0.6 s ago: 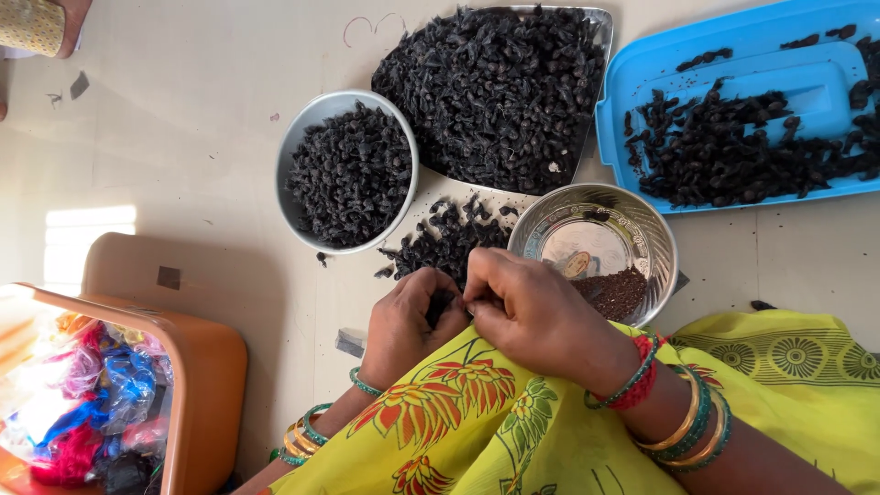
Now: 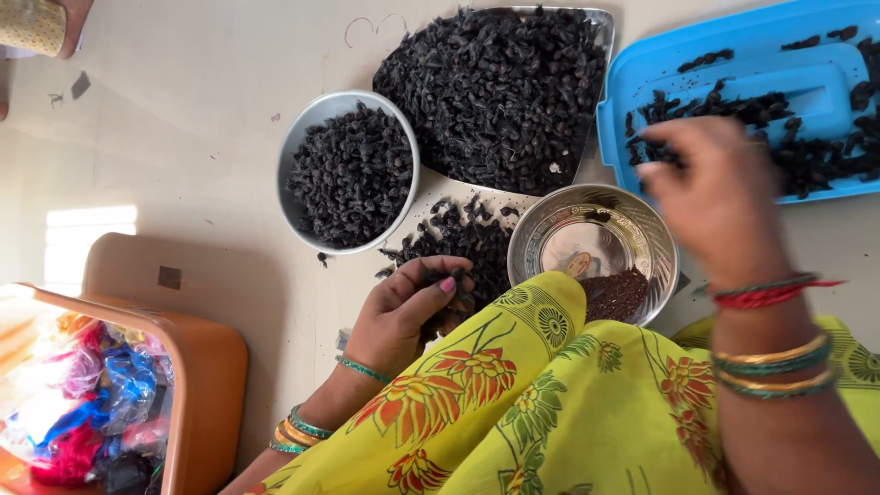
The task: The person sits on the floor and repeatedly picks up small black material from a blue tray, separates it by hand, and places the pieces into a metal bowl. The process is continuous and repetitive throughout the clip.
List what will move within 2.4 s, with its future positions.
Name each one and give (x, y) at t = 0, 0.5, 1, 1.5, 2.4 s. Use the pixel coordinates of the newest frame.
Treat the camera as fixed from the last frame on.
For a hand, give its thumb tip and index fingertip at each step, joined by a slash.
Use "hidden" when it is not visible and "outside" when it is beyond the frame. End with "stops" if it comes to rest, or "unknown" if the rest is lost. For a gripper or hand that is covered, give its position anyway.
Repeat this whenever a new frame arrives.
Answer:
small black dried pod: hidden (462, 291) (458, 312) hidden hidden
handful of black dried pods: (437, 283) (434, 294) (430, 311) (385, 304) (426, 290)
left hand: (448, 284)/(462, 267) (454, 300)/(449, 288) (460, 317)/(453, 305) (407, 293)/(402, 288) (442, 295)/(444, 285)
right hand: (640, 172)/(645, 137) (474, 302)/(475, 293) (484, 330)/(491, 324) (566, 301)/(568, 294) (460, 303)/(459, 287)

